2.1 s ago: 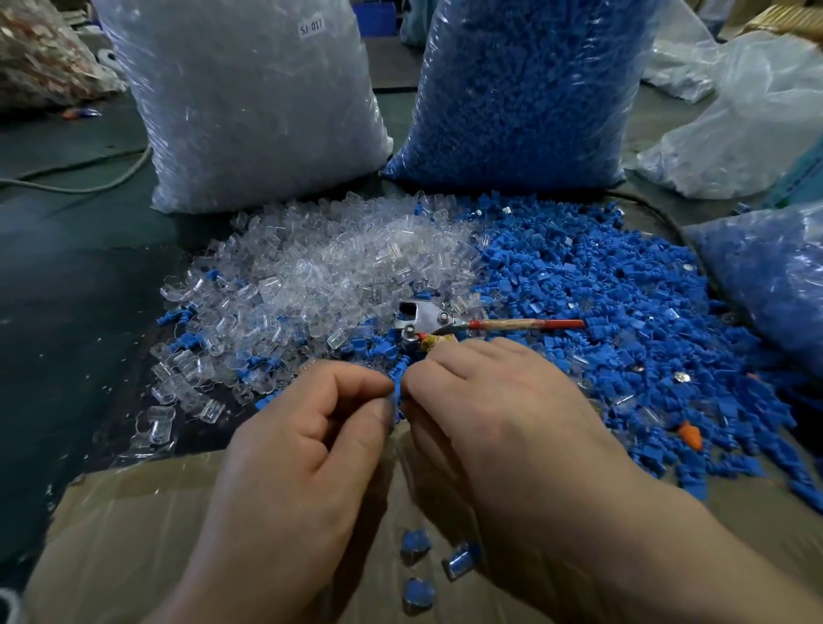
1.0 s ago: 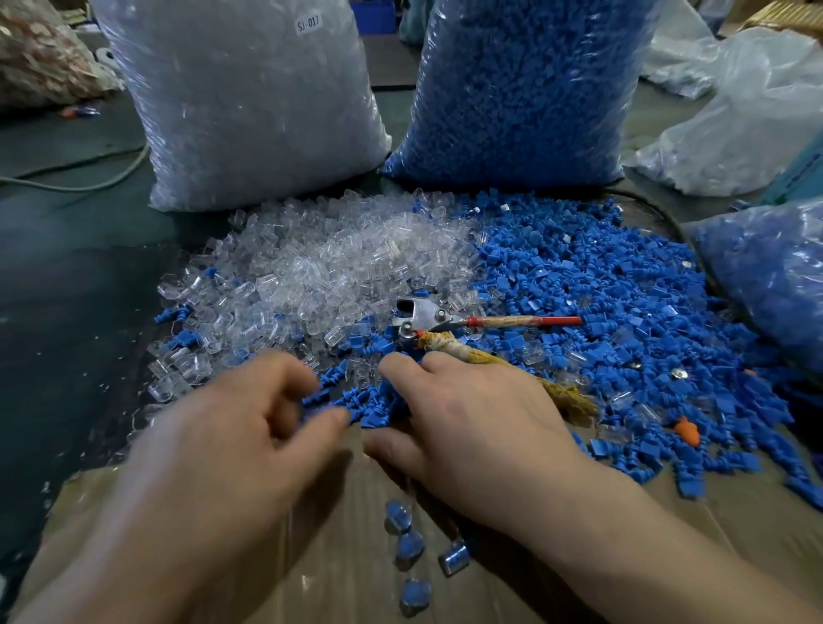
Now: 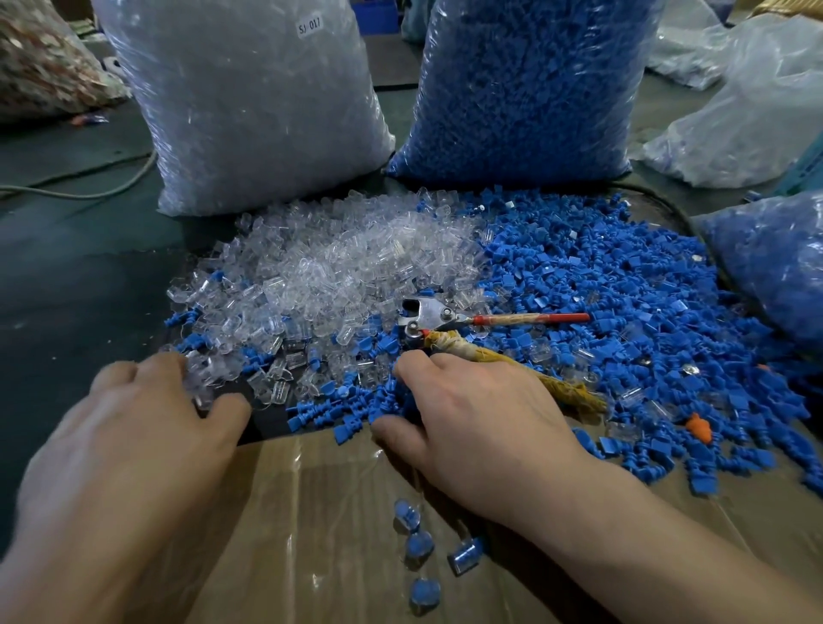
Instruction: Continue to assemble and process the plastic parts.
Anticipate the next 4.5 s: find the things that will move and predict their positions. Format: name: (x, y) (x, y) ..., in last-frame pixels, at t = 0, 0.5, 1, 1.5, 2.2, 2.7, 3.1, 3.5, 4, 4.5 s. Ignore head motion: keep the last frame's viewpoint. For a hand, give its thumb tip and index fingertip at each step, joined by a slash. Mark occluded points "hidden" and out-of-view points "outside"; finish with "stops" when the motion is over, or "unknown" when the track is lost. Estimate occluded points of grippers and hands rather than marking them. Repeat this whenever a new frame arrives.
blue plug with clear cap: hidden hidden hidden hidden hidden hidden (371, 386) (373, 392) (364, 390) (350, 375)
left hand: (225, 395)/(162, 365) (318, 420)/(343, 373) (316, 409)/(298, 372) (393, 497)/(352, 406) (367, 434)/(359, 396) (335, 385)/(332, 360) (369, 399)/(359, 373) (387, 430)/(374, 394) (364, 399)/(357, 388) (350, 398)/(346, 372)
right hand: (360, 417)/(402, 388) (373, 411)/(410, 400) (416, 389)/(425, 389) (386, 409)/(378, 419) (407, 379)/(398, 359) (394, 373)/(384, 352) (382, 385)/(378, 378) (383, 386)/(374, 376) (458, 365)/(474, 296) (488, 351)/(491, 303)

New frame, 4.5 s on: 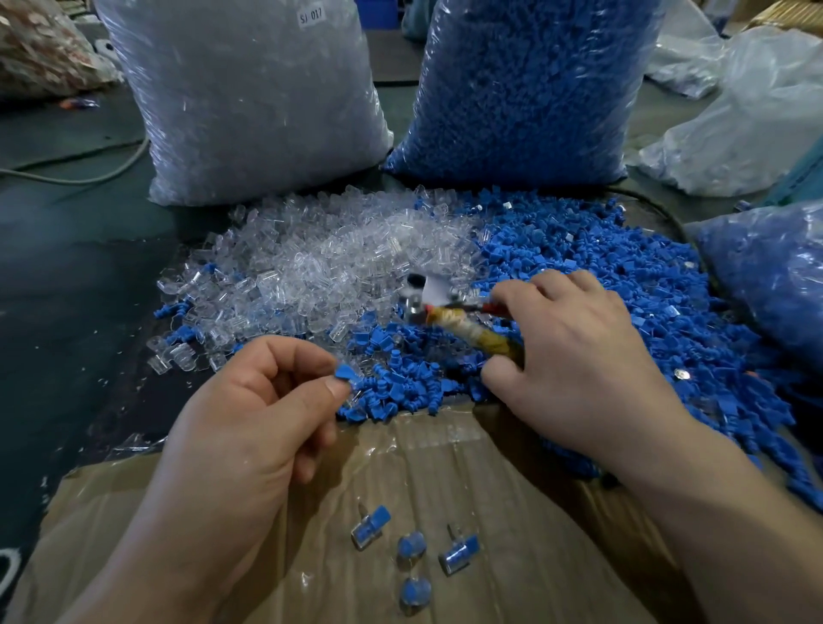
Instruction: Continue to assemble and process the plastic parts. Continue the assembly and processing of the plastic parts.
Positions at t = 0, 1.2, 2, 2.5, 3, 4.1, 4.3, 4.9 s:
pliers with red and yellow handles: (465, 316) (423, 380) (424, 380) (445, 343) (448, 336) stops
blue plug with clear cap: (345, 373) (340, 376) (341, 373) (358, 378) (372, 382) (388, 502) stops
left hand: (344, 396)/(340, 370) (335, 397)/(344, 365) (357, 386)/(337, 363) (362, 402)/(369, 386) (369, 360)/(361, 382) (324, 400)/(273, 383) (328, 424)/(243, 374) (330, 406)/(332, 380)
right hand: (483, 352)/(487, 304) (428, 422)/(427, 387) (434, 418)/(436, 388) (431, 381)/(449, 313) (407, 398)/(399, 396) (358, 457)/(413, 419) (339, 438)/(383, 378) (382, 378)/(404, 387)

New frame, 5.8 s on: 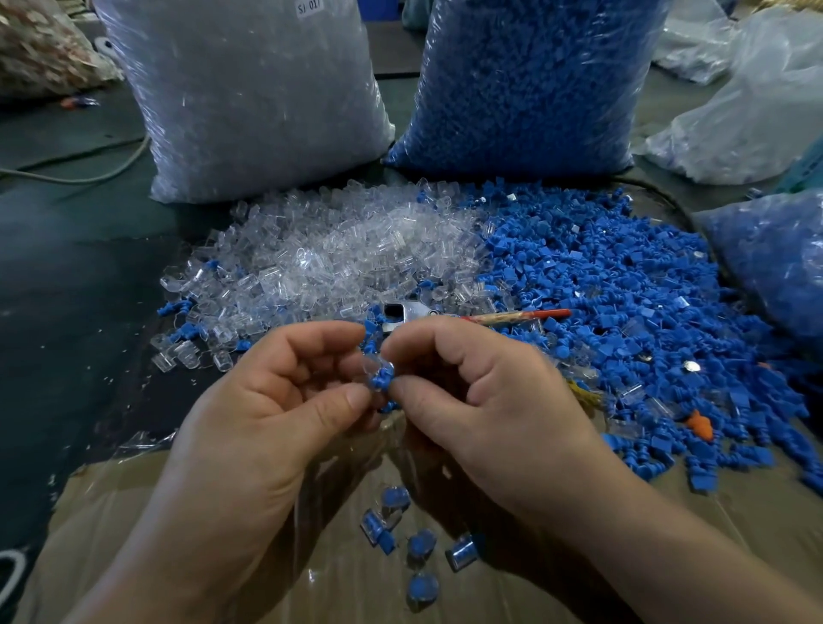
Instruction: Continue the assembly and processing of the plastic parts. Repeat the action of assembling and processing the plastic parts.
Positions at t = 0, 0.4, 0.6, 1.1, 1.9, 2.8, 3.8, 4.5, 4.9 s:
pliers with red and yellow handles: (457, 318) (457, 318) (457, 318) (457, 318) (454, 342) (431, 366) (443, 378) (450, 372) (456, 340)
blue plug with clear cap: (379, 373) (385, 377) (377, 379) (375, 388) (358, 372) (341, 364) (355, 372) (343, 362) (371, 392)
left hand: (360, 411)/(356, 335) (392, 402)/(372, 331) (392, 408)/(375, 337) (392, 392)/(373, 361) (352, 402)/(358, 368) (341, 386)/(345, 355) (363, 382)/(351, 364) (338, 373)/(335, 354) (358, 393)/(370, 375)
right hand: (389, 384)/(372, 366) (385, 379)/(385, 358) (390, 375)/(377, 382) (388, 398)/(367, 377) (444, 375)/(462, 319) (455, 407)/(435, 328) (450, 425)/(432, 341) (450, 413)/(442, 343) (437, 382)/(437, 317)

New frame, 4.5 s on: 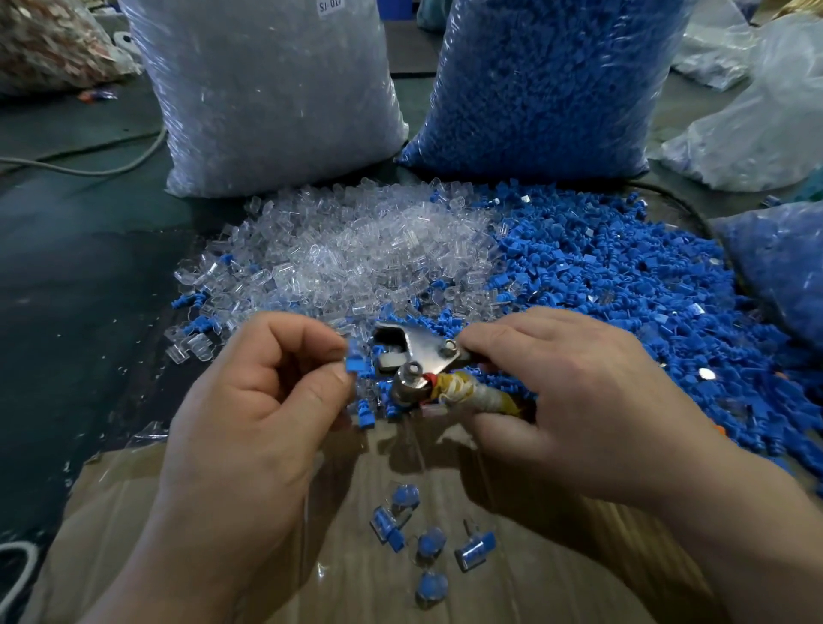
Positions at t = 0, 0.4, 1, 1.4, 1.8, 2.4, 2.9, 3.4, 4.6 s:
pliers with red and yellow handles: (460, 373) (467, 342) (482, 344) stops
blue plug with clear cap: (355, 360) (382, 390) (389, 387) (378, 434) (380, 503) stops
left hand: (350, 370)/(348, 352) (368, 391)/(381, 373) (375, 365)/(379, 416) (366, 432)/(369, 412) (390, 479)/(377, 459) (387, 424)/(336, 345) (386, 424)/(385, 362) (365, 396)/(371, 354) (405, 394)/(392, 364)
right hand: (460, 414)/(452, 343) (446, 382)/(448, 318) (414, 402)/(406, 399) (396, 428)/(435, 457) (392, 481)/(427, 483) (479, 438)/(507, 391) (384, 408)/(401, 375) (413, 375)/(407, 370) (408, 384)/(399, 369)

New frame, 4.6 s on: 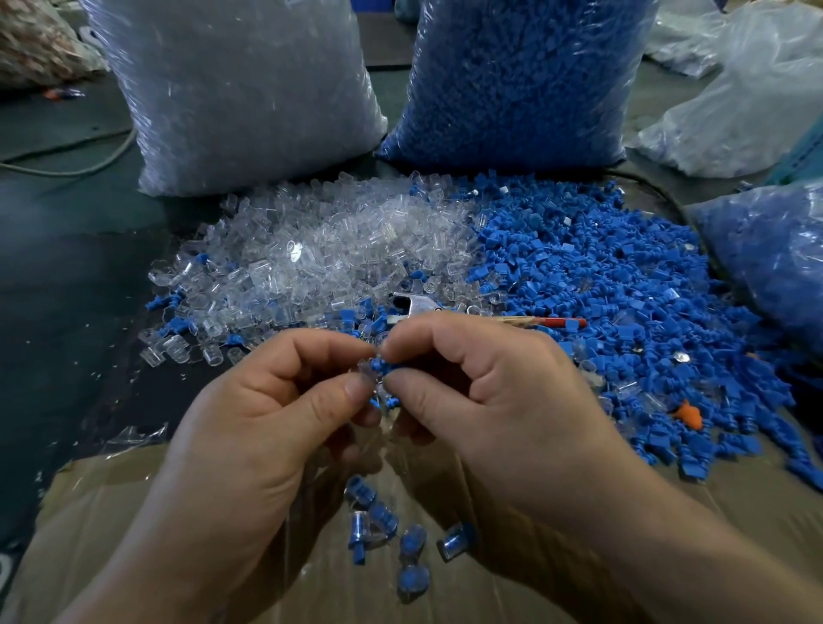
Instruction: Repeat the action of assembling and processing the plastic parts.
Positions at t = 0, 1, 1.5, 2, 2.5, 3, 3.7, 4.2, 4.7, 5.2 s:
pliers with red and yellow handles: (460, 316) (460, 316) (452, 337) (432, 309) (422, 354) (429, 358) (426, 365) (440, 351) (456, 318) (456, 318)
blue plug with clear cap: (375, 367) (375, 386) (336, 365) (322, 348) (330, 358) (333, 360) (334, 359) (316, 352) (365, 374) (364, 373)
left hand: (379, 386)/(368, 356) (403, 405)/(386, 361) (358, 395)/(333, 357) (323, 376)/(325, 348) (338, 377)/(340, 345) (343, 383)/(344, 350) (338, 381)/(336, 346) (313, 370)/(312, 350) (358, 384)/(363, 366) (341, 361)/(366, 382)
right hand: (385, 376)/(375, 361) (389, 400)/(390, 391) (449, 373)/(469, 299) (448, 353)/(445, 321) (458, 400)/(433, 330) (456, 406)/(420, 336) (443, 413)/(416, 331) (446, 392)/(442, 318) (401, 367)/(410, 342) (387, 386)/(383, 386)

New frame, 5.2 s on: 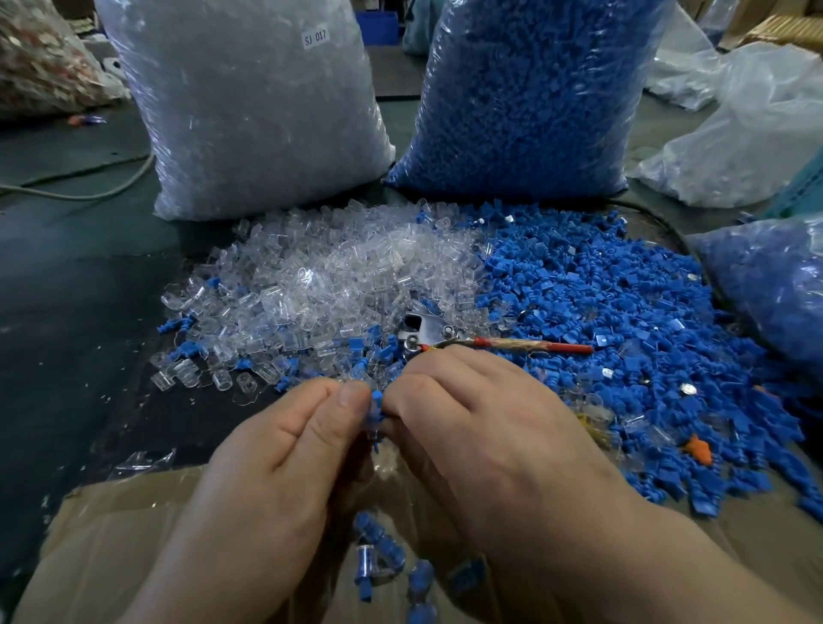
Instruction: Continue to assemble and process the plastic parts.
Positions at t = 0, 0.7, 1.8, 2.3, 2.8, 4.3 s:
blue plug with clear cap: (375, 404) hidden (408, 510) stops
blue plug with clear cap: hidden hidden hidden hidden (431, 363) (381, 415)
left hand: (356, 396)/(377, 412) (378, 523)/(393, 492) (380, 449)/(384, 405) (358, 401)/(361, 403) (305, 369)/(304, 342) (393, 443)/(388, 400)
right hand: (398, 417)/(393, 416) (393, 471)/(438, 452) (403, 401)/(394, 393) (404, 400)/(406, 401) (445, 363)/(425, 353) (395, 417)/(369, 396)

